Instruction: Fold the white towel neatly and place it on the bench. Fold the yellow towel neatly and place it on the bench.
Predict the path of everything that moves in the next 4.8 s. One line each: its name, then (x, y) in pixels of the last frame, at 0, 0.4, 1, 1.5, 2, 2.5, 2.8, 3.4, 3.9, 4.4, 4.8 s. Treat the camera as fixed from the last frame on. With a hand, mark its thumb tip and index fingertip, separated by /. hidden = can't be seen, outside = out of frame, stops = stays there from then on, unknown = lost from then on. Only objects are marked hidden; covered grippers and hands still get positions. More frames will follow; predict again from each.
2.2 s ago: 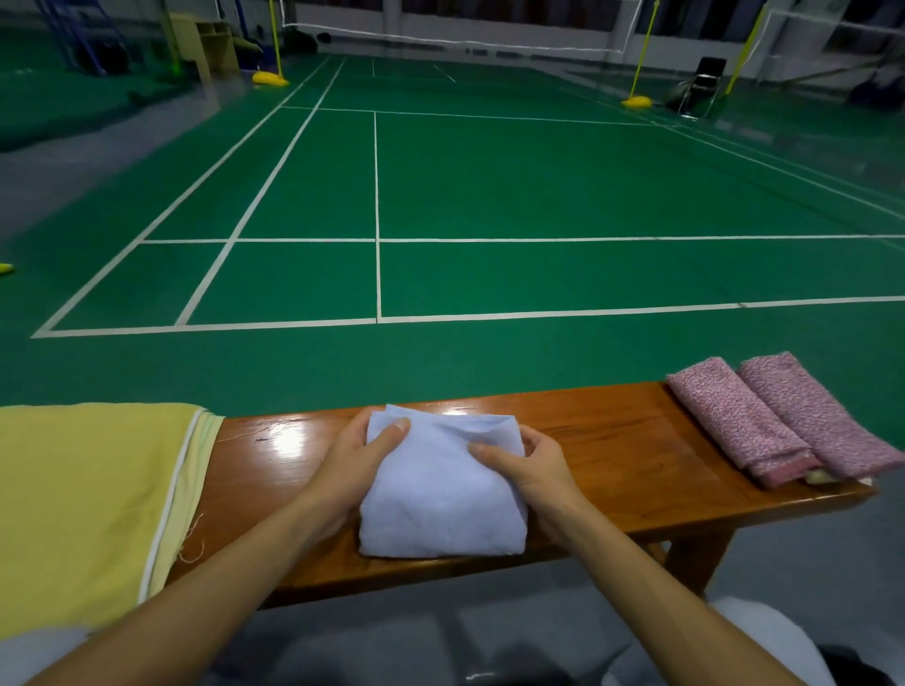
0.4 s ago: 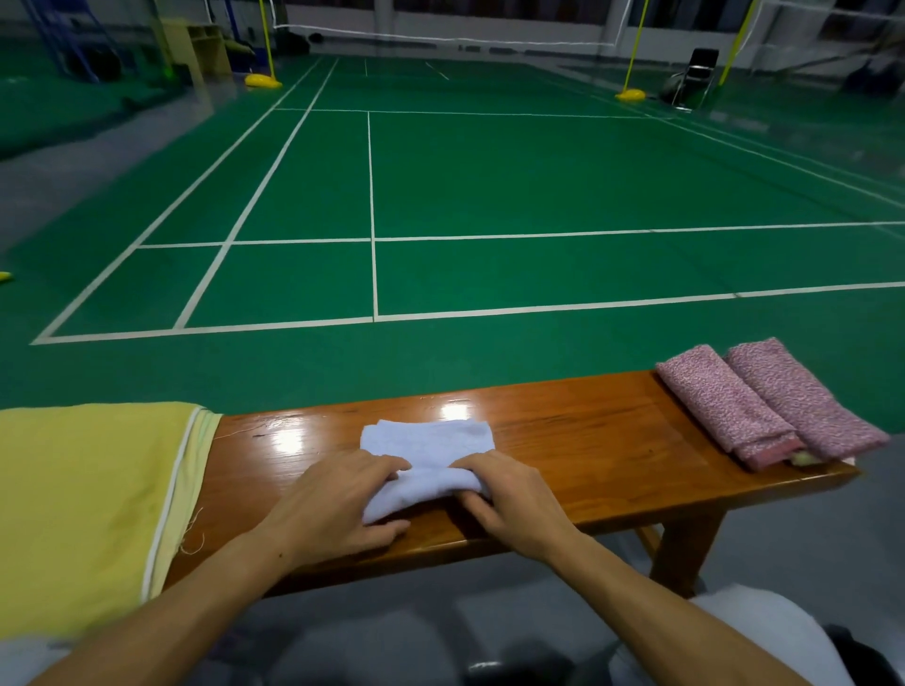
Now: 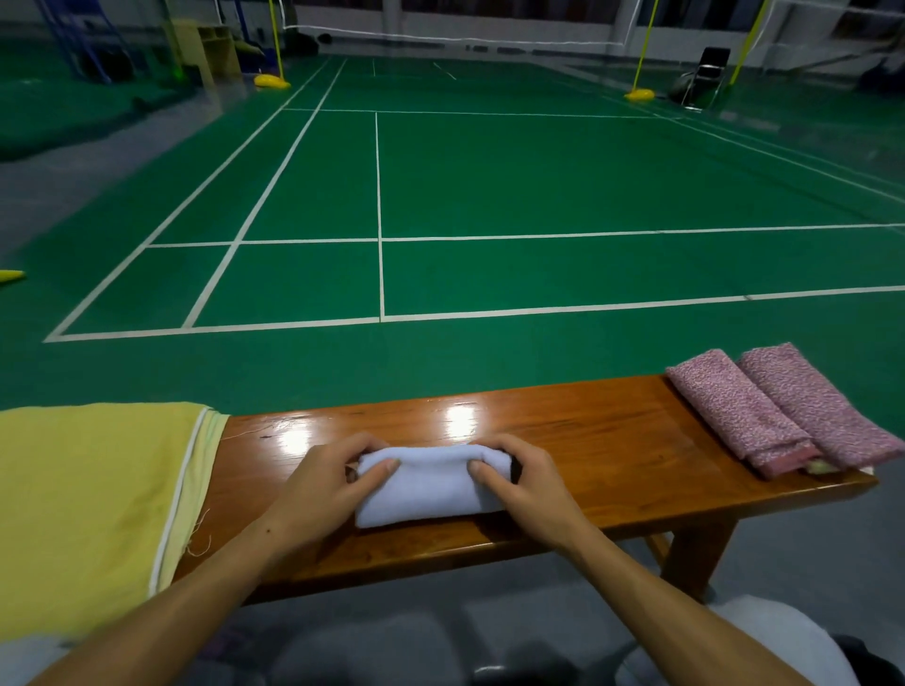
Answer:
white towel: (431, 485) (426, 480) (428, 484) (431, 520) (446, 492) (623, 416) (680, 413) (672, 411) stops
yellow towel with white trim: (88, 512) (88, 512) (88, 512) (88, 512) (88, 512) (88, 512) (88, 512) (88, 512) (88, 512) outside outside
left hand: (391, 461)/(392, 463) (387, 452)/(387, 453) (407, 468)/(404, 433) (402, 519)/(381, 498) (417, 475)/(416, 444) (596, 382)/(595, 359) (661, 375)/(659, 355) (568, 406)/(562, 414) (206, 479)/(200, 492) outside outside
right hand: (474, 462)/(469, 449) (467, 445)/(474, 436) (455, 471)/(457, 431) (450, 522)/(470, 480) (480, 501)/(493, 467) (656, 431)/(650, 417) (712, 427)/(718, 416) (622, 419)/(625, 420) (347, 484)/(358, 485) (134, 518)/(156, 527) (158, 474)/(154, 466)

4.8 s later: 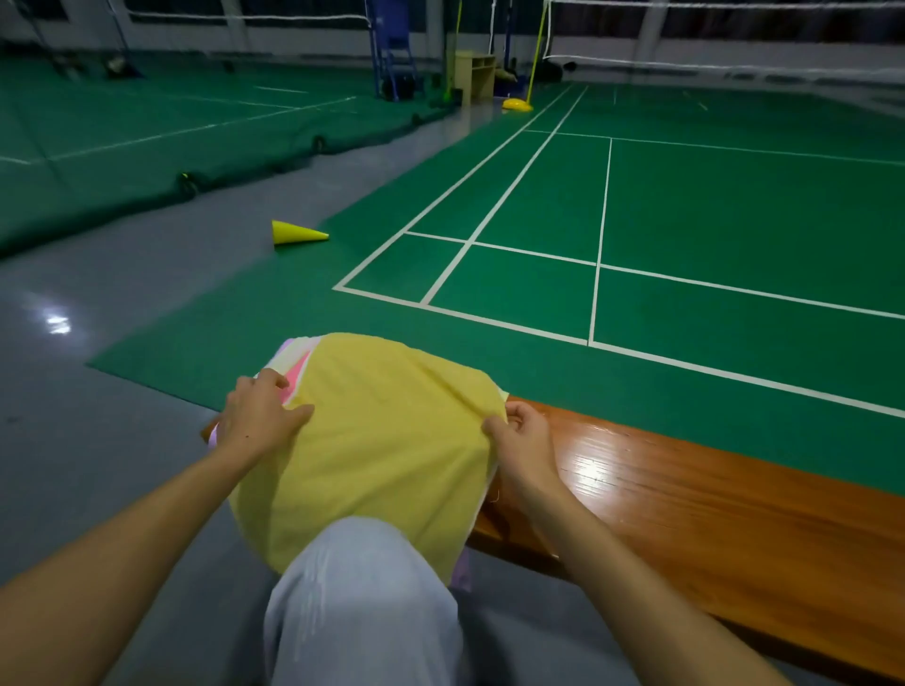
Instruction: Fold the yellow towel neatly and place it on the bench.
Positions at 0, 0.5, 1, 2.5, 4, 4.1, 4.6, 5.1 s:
yellow towel with white trim: (375, 446) (496, 476) (713, 556) (805, 593) (759, 549) (704, 515) (668, 532) (666, 543)
left hand: (311, 414)/(286, 394) (444, 398)/(429, 386) (607, 461)/(610, 451) (660, 406)/(649, 383) (622, 333)/(604, 343) (595, 346)/(581, 355) (614, 408)/(615, 408) (726, 509)/(732, 500)
right hand: (490, 426)/(486, 418) (636, 434)/(628, 420) (821, 516)/(805, 507) outside outside (844, 409)/(857, 423) (808, 490)/(829, 511) (786, 549)/(804, 557)

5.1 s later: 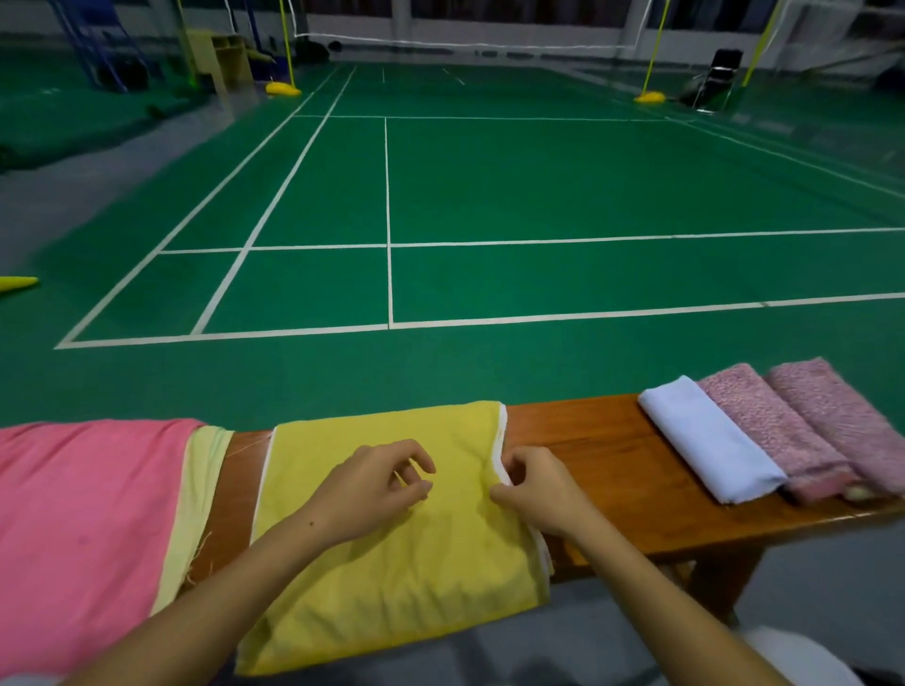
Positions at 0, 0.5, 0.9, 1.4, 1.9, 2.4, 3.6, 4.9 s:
yellow towel with white trim: (399, 535) (381, 537) (386, 535) (373, 531) (371, 525) (388, 510) (430, 525) (411, 525)
left hand: (430, 483)/(434, 471) (438, 470)/(441, 463) (431, 468)/(429, 465) (417, 480)/(397, 472) (387, 464)/(362, 467) (393, 419)/(364, 425) (353, 346)/(345, 340) (376, 589)/(384, 539)
right hand: (494, 492)/(506, 493) (473, 526)/(485, 513) (496, 511)/(500, 507) (470, 455)/(473, 448) (458, 447)/(460, 439) (478, 413)/(484, 409) (471, 337)/(480, 339) (454, 605)/(441, 533)

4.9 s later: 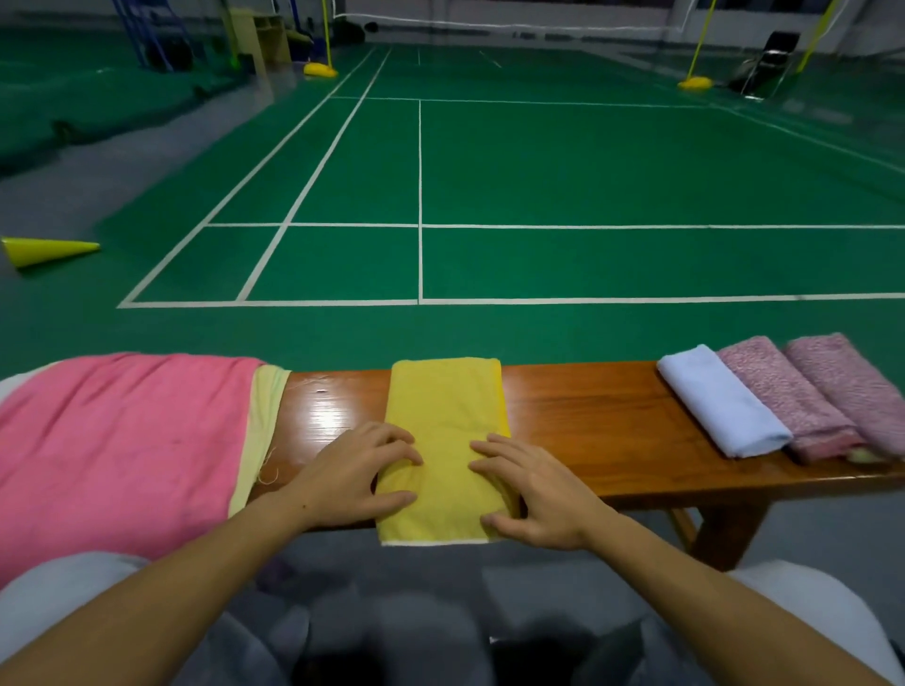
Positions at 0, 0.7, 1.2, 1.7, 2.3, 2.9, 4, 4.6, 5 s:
yellow towel with white trim: (445, 453) (448, 447) (459, 430) (452, 451) (454, 437) (449, 439) (449, 422) (446, 431) (449, 435)
left hand: (416, 494)/(422, 459) (406, 522)/(430, 478) (427, 459)/(431, 457) (431, 427)/(425, 421) (404, 371)/(385, 350) (442, 430)/(424, 383) (435, 465)/(437, 421) (412, 404)/(389, 413) (413, 401)/(408, 381)
right hand: (481, 514)/(471, 458) (490, 522)/(471, 464) (501, 459)/(498, 471) (483, 427)/(480, 425) (499, 371)/(518, 358) (459, 436)/(465, 390) (479, 447)/(471, 420) (482, 413)/(488, 390) (486, 396)/(485, 393)

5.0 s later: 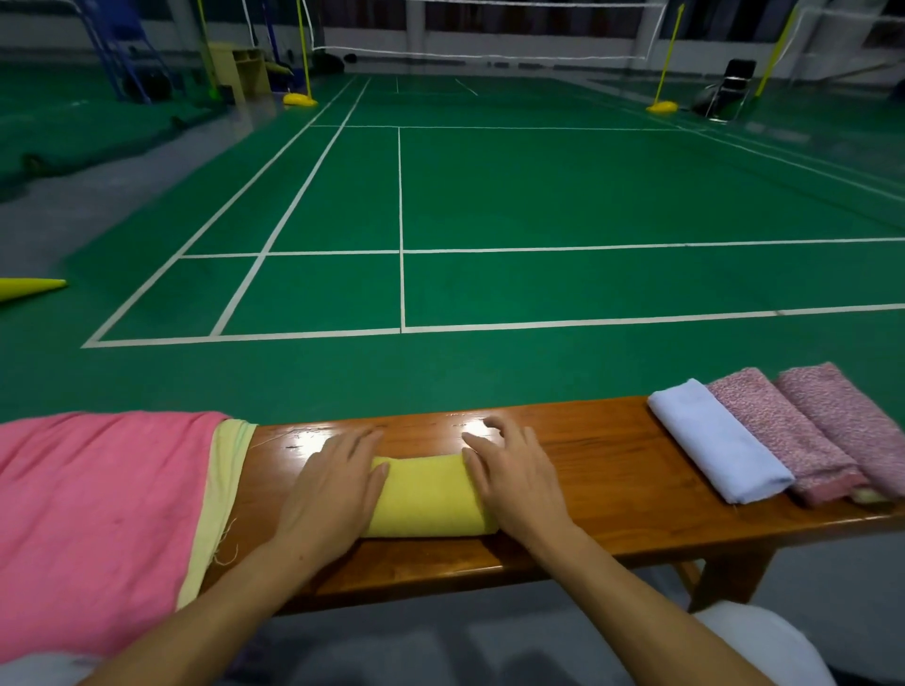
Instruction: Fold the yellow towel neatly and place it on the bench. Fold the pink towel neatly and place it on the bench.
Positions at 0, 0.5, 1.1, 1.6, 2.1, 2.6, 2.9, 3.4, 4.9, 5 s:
yellow towel with white trim: (428, 496) (421, 514) (423, 498) (521, 473) (725, 395) (731, 426) (717, 424) stops
bright pink towel: (99, 523) (99, 523) (99, 523) (99, 523) (99, 523) (99, 523) (99, 523) (99, 523) (148, 546) (199, 538)
left hand: (387, 461)/(382, 436) (403, 493)/(369, 473) (405, 472)/(386, 448) (473, 438)/(456, 407) (675, 349)/(689, 337) (694, 382)/(697, 376) (641, 369)/(647, 370) (362, 442)/(366, 447) (15, 546)/(11, 536) (75, 516)/(86, 511)
right hand: (467, 451)/(467, 445) (441, 511)/(456, 469) (438, 519)/(458, 486) (554, 487)/(555, 451) (749, 427)/(759, 402) (763, 446)/(782, 437) (759, 418)/(765, 415) (475, 452)/(480, 450) (299, 453)/(296, 448) (348, 440)/(348, 436)

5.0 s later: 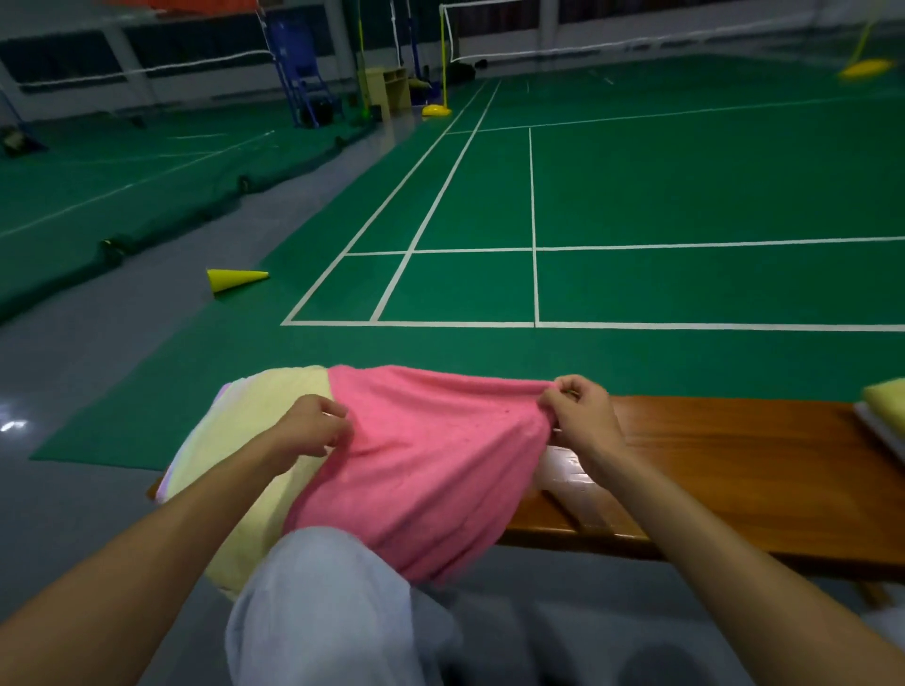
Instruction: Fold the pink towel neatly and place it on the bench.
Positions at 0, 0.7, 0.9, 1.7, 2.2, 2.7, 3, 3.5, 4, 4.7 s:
bright pink towel: (424, 464) (633, 490) (634, 490) (646, 468) (662, 371) (730, 385) (654, 455) (602, 473) (608, 483) (606, 474)
left hand: (343, 433)/(349, 431) (535, 434)/(537, 425) (551, 453)/(547, 438) (522, 356)/(519, 329) (520, 232)/(496, 225) (545, 232)/(538, 226) (534, 271)/(514, 267) (515, 368)/(504, 367) (564, 412)/(555, 404) (655, 465)/(674, 420)
right hand: (544, 403)/(547, 398) (742, 457)/(754, 443) (737, 460)/(729, 452) (824, 364)/(828, 323) (893, 220)/(896, 226) outside (838, 261)/(839, 276) (674, 357)/(680, 367) (727, 442)/(745, 461) (656, 471)/(643, 449)

